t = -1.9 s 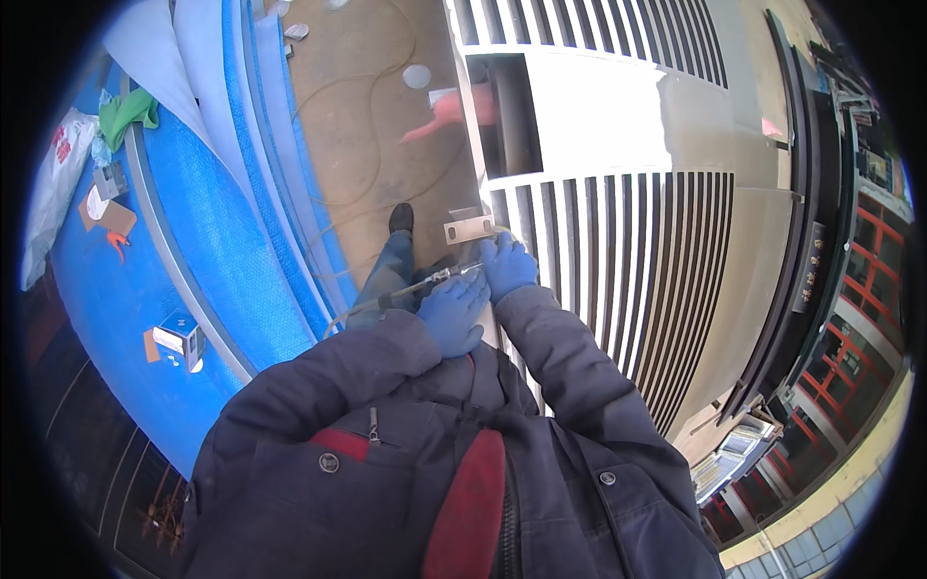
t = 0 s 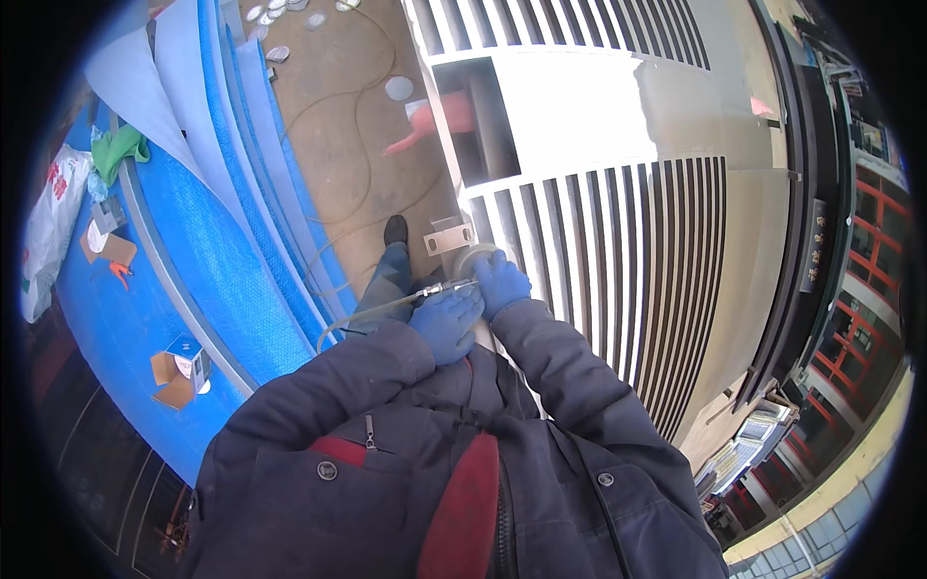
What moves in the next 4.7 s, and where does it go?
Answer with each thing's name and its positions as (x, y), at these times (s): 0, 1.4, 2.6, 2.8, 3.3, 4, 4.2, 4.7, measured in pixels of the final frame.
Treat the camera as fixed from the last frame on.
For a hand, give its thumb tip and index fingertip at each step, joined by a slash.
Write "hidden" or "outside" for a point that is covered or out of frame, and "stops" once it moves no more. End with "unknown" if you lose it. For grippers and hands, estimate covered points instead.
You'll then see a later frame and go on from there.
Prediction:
pneumatic orbital sander with air hose: (475, 274) (482, 298) (474, 289) (481, 291) (490, 330) (504, 353) (497, 336) (498, 326)
left hand: (471, 333)/(480, 297) (472, 354)/(498, 317) (466, 345)/(486, 303) (468, 347)/(490, 305) (476, 375)/(500, 341) (491, 382)/(514, 365) (485, 377)/(506, 358) (486, 368)/(508, 346)
right hand: (480, 284)/(481, 266) (465, 304)/(474, 290) (460, 291)/(471, 275) (464, 299)/(474, 280) (474, 331)/(484, 315) (493, 356)/(499, 343) (485, 349)/(491, 336) (490, 336)/(497, 326)

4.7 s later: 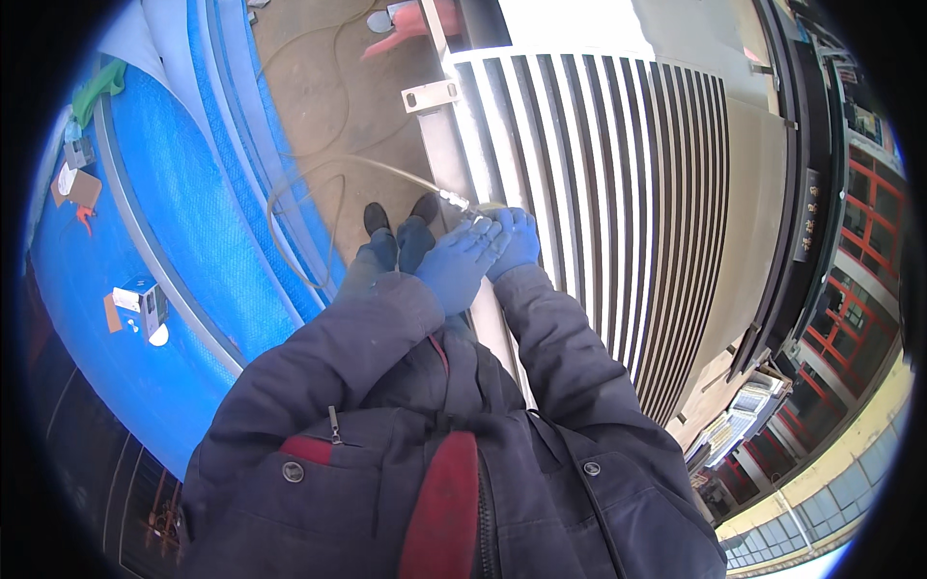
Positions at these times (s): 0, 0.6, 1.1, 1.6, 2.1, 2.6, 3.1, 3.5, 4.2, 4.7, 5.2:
pneumatic orbital sander with air hose: (490, 223) (497, 244) (505, 266) (497, 176) (501, 310) (512, 300) (514, 317) (516, 300) (512, 277) (512, 313) (518, 308)
left hand: (477, 273)/(503, 241) (484, 287)/(511, 258) (490, 304)/(519, 276) (482, 216)/(508, 183) (487, 346)/(511, 323) (501, 336)/(526, 311) (501, 350)/(528, 329) (504, 338)/(531, 318) (496, 310)/(523, 287) (501, 349)/(524, 328) (509, 339)/(528, 319)
right hand: (480, 241)/(489, 228) (486, 254)/(488, 243) (494, 274)/(496, 263) (479, 193)/(493, 171) (486, 318)/(495, 302) (502, 306)/(508, 294) (504, 319)/(507, 308) (509, 307)/(512, 296) (499, 282)/(507, 268) (503, 320)/(507, 308) (506, 313)/(513, 299)

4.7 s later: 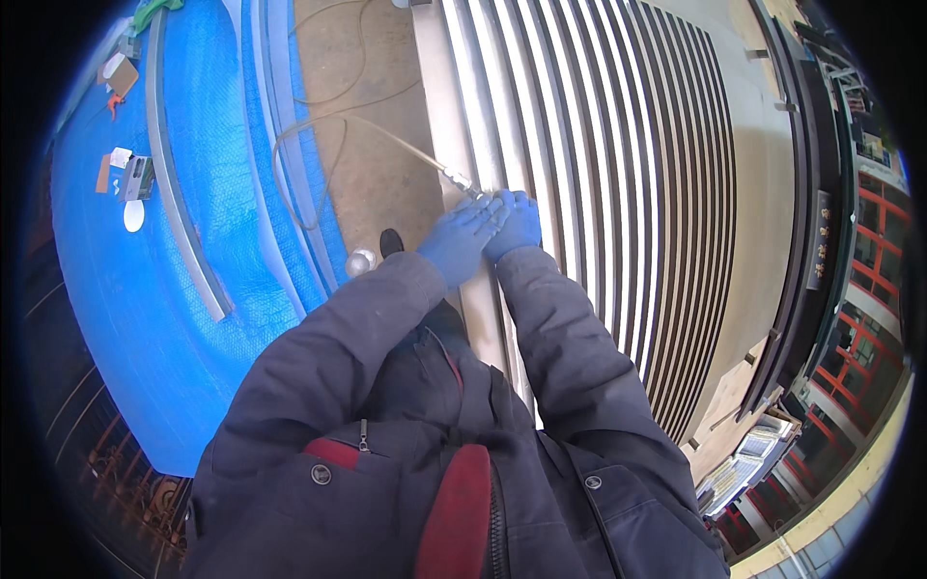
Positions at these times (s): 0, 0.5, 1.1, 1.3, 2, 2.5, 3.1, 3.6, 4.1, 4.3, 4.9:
pneumatic orbital sander with air hose: (492, 204) (498, 192) (506, 237) (503, 158) (497, 266) (489, 270) (510, 297) (506, 238) (512, 341) (505, 283) (504, 320)
left hand: (475, 243)/(504, 214) (485, 225)/(508, 195) (494, 272)/(522, 243) (486, 194)/(513, 163) (480, 308)/(509, 285) (475, 305)/(502, 281) (493, 329)/(523, 308) (484, 271)/(516, 247) (495, 369)/(523, 353) (488, 312)/(519, 291) (492, 359)/(518, 338)
right hand: (482, 219)/(488, 211) (485, 203)/(494, 192) (496, 249)/(502, 236) (488, 175)/(504, 162) (484, 283)/(494, 269) (479, 283)/(492, 265) (498, 305)/(504, 292) (490, 252)/(500, 240) (499, 348)/(504, 335) (491, 290)/(500, 279) (495, 334)/(505, 318)

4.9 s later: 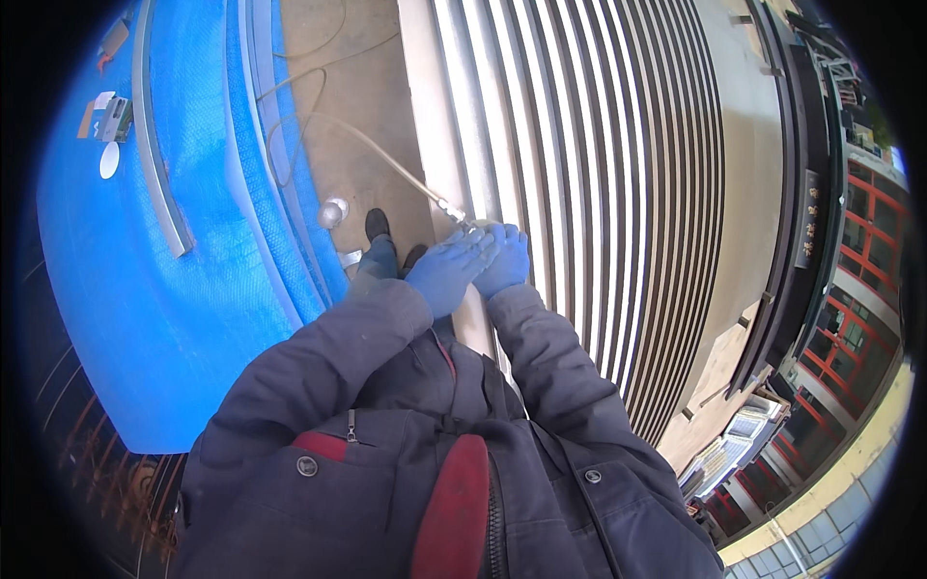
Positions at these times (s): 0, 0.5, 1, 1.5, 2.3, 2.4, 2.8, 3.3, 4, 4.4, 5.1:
pneumatic orbital sander with air hose: (479, 236) (490, 223) (489, 203) (491, 278) (500, 311) (499, 308) (502, 306) (499, 284) (501, 348) (502, 346) (498, 371)
left hand: (465, 276)/(495, 250) (474, 262)/(502, 235) (467, 242)/(500, 213) (471, 314)/(505, 294) (482, 338)/(514, 322) (482, 336)/(514, 320) (480, 332)/(513, 315) (475, 314)/(506, 293) (486, 376)/(514, 360) (486, 374)/(514, 357) (476, 397)/(505, 384)
right hand: (470, 258)/(481, 240) (479, 245)/(483, 235) (473, 220)/(485, 208) (475, 294)/(487, 281) (487, 317)/(492, 301) (488, 315)/(492, 299) (487, 312)/(494, 298) (478, 299)/(495, 279) (491, 353)/(496, 340) (491, 349)/(496, 336) (480, 377)/(491, 363)

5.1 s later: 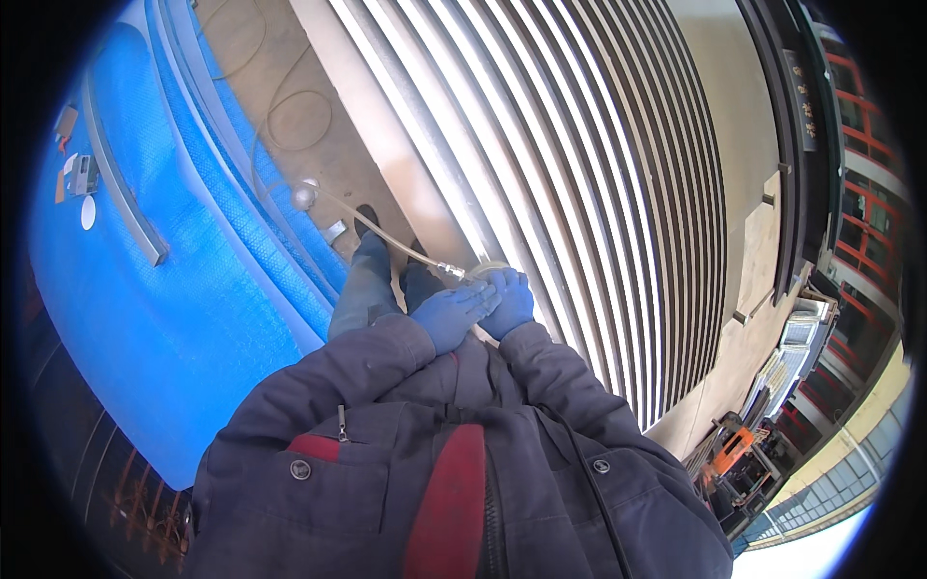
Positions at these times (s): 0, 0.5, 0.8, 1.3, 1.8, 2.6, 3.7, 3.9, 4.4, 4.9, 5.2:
pneumatic orbital sander with air hose: (485, 279) (496, 276) (493, 278) (486, 273) (485, 265) (505, 316) (502, 316) (495, 298) (479, 288) (477, 281) (512, 314)
left hand: (465, 315)/(494, 290) (480, 313)/(510, 287) (474, 315)/(504, 286) (469, 316)/(500, 286) (465, 303)/(496, 276) (479, 349)/(508, 337) (474, 351)/(508, 337) (467, 336)/(498, 322) (439, 324)/(468, 309) (446, 309)/(476, 294) (478, 344)/(507, 333)
right hand: (469, 293)/(478, 274) (479, 288)/(485, 275) (475, 285)/(482, 273) (472, 289)/(480, 275) (469, 280)/(477, 264) (493, 326)/(506, 314) (489, 328)/(501, 317) (480, 310)/(493, 298) (462, 301)/(475, 286) (460, 288)/(478, 273) (491, 317)/(507, 305)

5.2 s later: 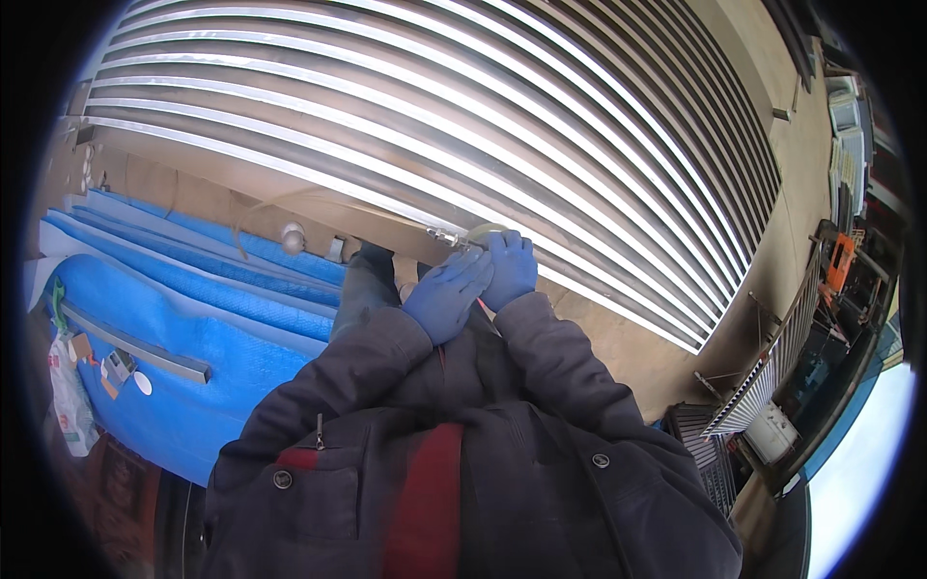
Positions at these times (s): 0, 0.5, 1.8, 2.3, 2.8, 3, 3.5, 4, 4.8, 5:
pneumatic orbital sander with air hose: (484, 245) (516, 267) (298, 152) (202, 139) (151, 124) (122, 145) (102, 146) (140, 106) (128, 174) (127, 186)
left hand: (461, 298)/(486, 269) (491, 311)/(517, 287) (264, 312)/(249, 291) (212, 318)/(206, 303) (173, 310)/(174, 300) (143, 302)/(148, 295) (84, 227)/(88, 218) (77, 188)/(85, 182) (100, 109)/(105, 110) (104, 100)/(105, 104)
right hand: (466, 259)/(478, 237) (501, 277)/(512, 260) (295, 172)/(298, 142) (203, 154)/(205, 128) (149, 137)/(154, 116) (119, 163)/(129, 140) (103, 158)/(101, 144) (133, 123)/(142, 103) (120, 180)/(133, 165) (120, 192)/(131, 181)

